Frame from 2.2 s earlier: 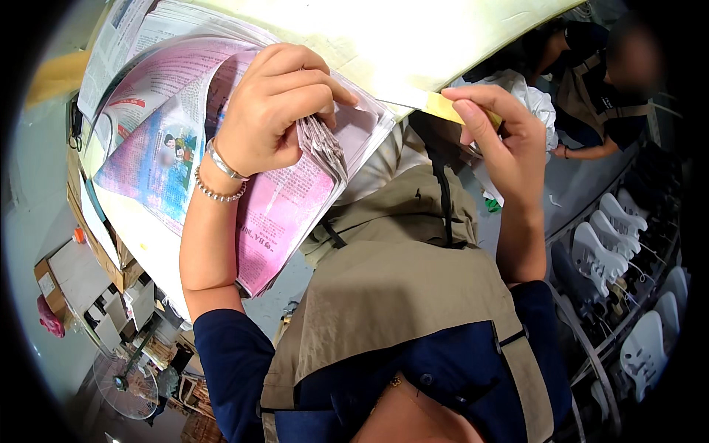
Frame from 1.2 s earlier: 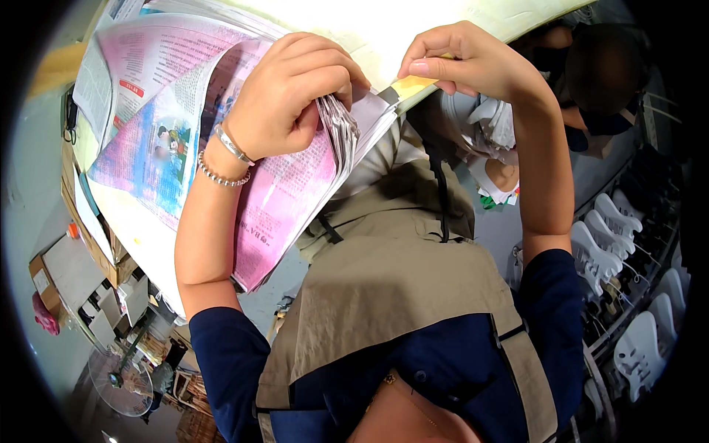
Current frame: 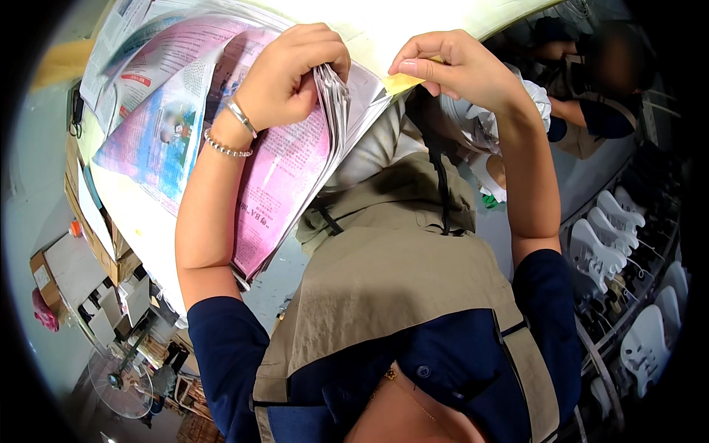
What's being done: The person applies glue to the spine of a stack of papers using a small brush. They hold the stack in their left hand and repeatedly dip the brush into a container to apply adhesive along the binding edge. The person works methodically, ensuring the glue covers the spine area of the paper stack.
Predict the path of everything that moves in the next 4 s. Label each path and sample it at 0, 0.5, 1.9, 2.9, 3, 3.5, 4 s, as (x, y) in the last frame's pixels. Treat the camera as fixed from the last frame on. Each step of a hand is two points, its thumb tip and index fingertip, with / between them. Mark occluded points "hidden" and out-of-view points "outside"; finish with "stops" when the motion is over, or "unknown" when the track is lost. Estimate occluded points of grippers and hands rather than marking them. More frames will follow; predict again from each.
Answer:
yellow-handled knife: (401, 82) (323, 186) (413, 100) (402, 99) (403, 98) (406, 64) (401, 62)
stack of pink newspapers: (274, 153) (251, 170) (262, 148) (259, 155) stops
left hand: (307, 82)/(331, 77) (311, 45)/(287, 58) (320, 106)/(298, 88) (315, 115)/(296, 87) (313, 115)/(296, 88) (289, 86)/(305, 83) (288, 85)/(311, 82)
right hand: (396, 68)/(391, 77) (331, 178)/(327, 180) (431, 101)/(421, 91) (419, 98)/(411, 91) (422, 96)/(413, 89) (419, 49)/(412, 53) (395, 45)/(399, 51)

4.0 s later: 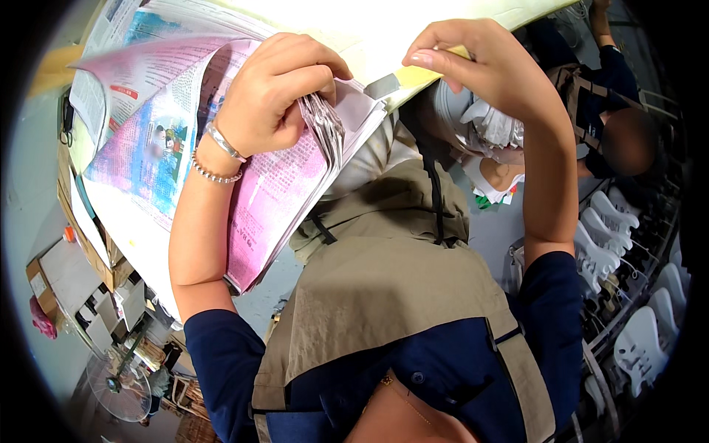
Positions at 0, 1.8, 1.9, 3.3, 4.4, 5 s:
yellow-handled knife: (414, 76) (440, 118) (438, 117) (410, 120) (410, 114) hidden
left hand: (293, 97)/(318, 96) (336, 108)/(313, 100) (336, 109)/(313, 101) (315, 129)/(293, 106) (313, 160)/(293, 106) (299, 115)/(294, 103)
right hand: (410, 59)/(411, 64) (457, 117)/(450, 108) (455, 116)/(448, 107) (428, 124)/(423, 108) (428, 115)/(422, 102) unknown

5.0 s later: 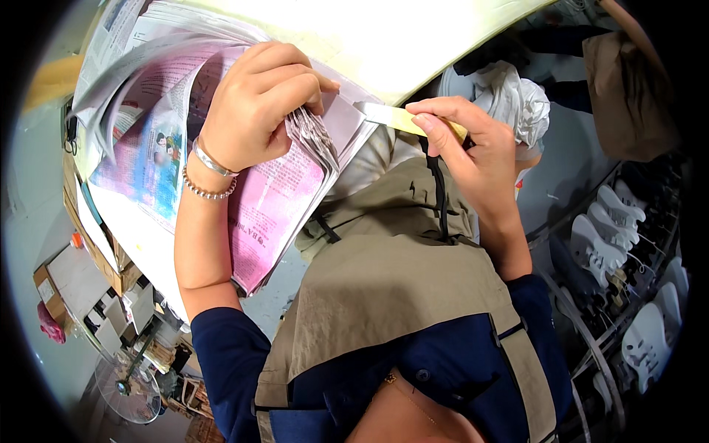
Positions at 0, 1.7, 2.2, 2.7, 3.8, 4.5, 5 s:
yellow-handled knife: hidden (363, 74) (358, 81) (370, 74) (408, 91) (393, 80) (386, 94)
stack of pink newspapers: (264, 182) (261, 178) (256, 186) (247, 185) (264, 173) stops
left hand: (302, 118)/(296, 106) (297, 112)/(314, 103) (293, 113)/(309, 104) (283, 126)/(282, 115) (291, 109)/(328, 95) (288, 122)/(318, 100) (294, 127)/(313, 104)

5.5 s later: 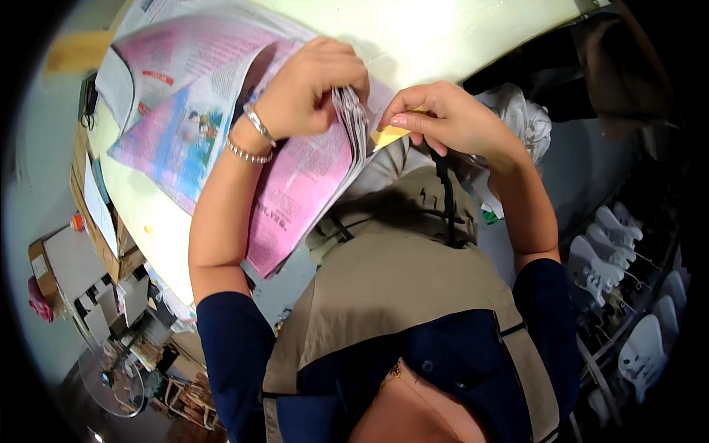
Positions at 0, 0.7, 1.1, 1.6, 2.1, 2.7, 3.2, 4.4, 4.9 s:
yellow-handled knife: (390, 134) (306, 275) (447, 113) (444, 116) (430, 123) (429, 123) (436, 103) (292, 257) (453, 135)
left hand: (338, 107)/(341, 96) (332, 78)/(316, 80) (352, 106)/(344, 100) (337, 112)/(337, 104) (331, 123)/(330, 102) (324, 130)/(327, 108) (339, 126)/(336, 105) (329, 82)/(312, 76) (329, 98)/(361, 87)
right hand: (393, 121)/(386, 129) (314, 269)/(312, 268) (466, 117)/(458, 104) (461, 119)/(452, 109) (449, 125)/(439, 114) (450, 123)/(438, 113) (450, 94)/(442, 90) (296, 256)/(293, 253) (467, 137)/(455, 129)

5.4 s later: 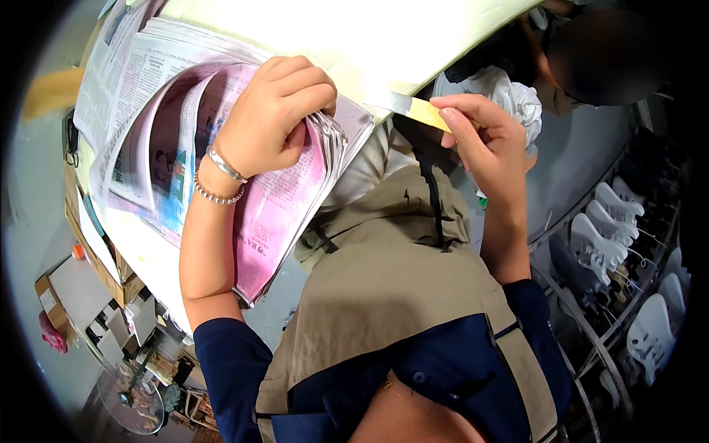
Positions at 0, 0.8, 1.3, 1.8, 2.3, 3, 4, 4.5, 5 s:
yellow-handled knife: (423, 112) (415, 124) (408, 128) (415, 118) (408, 88) (395, 85) (378, 117) (292, 258) (387, 199)
stack of pink newspapers: (268, 188) (268, 195) (265, 193) (266, 196) (266, 193) (265, 190) (265, 191) (251, 203) (264, 187)
left hand: (288, 123)/(319, 111) (279, 128)/(311, 111) (283, 139)/(284, 121) (284, 140)/(287, 121) (292, 133)/(302, 120) (290, 131)/(310, 116) (291, 131)/(310, 112) (278, 93)/(275, 94) (304, 123)/(305, 110)
right hand: (443, 115)/(432, 105) (433, 122)/(421, 114) (430, 127)/(418, 117) (437, 118)/(425, 108) (422, 74)/(416, 74) (385, 67)/(389, 73) (370, 103)/(376, 107) (291, 258)/(292, 253) (400, 190)/(391, 184)

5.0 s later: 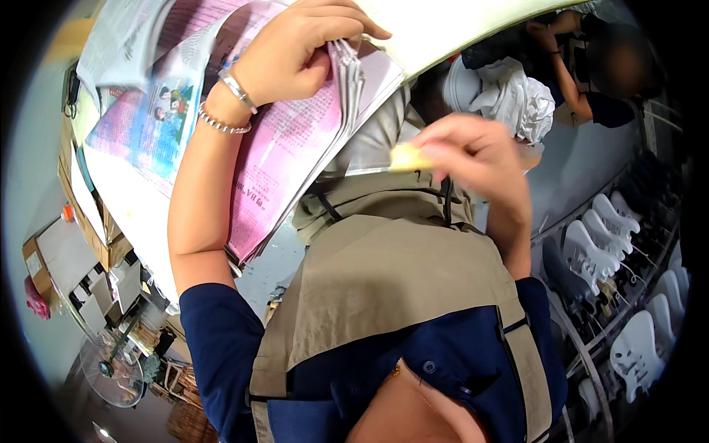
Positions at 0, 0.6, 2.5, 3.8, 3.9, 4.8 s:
yellow-handled knife: (405, 158) (441, 83) (442, 82) (445, 85) (445, 84) (416, 66)
left hand: (329, 68)/(331, 56) (337, 79)/(327, 64) (334, 114)/(313, 66) (332, 112)/(318, 64) (322, 85)/(318, 65) (308, 63)/(340, 56)
right hand: (420, 149)/(410, 144) (463, 86)/(454, 77) (463, 86)/(454, 75) (466, 90)/(462, 77) (469, 88)/(464, 77) (420, 52)/(413, 60)

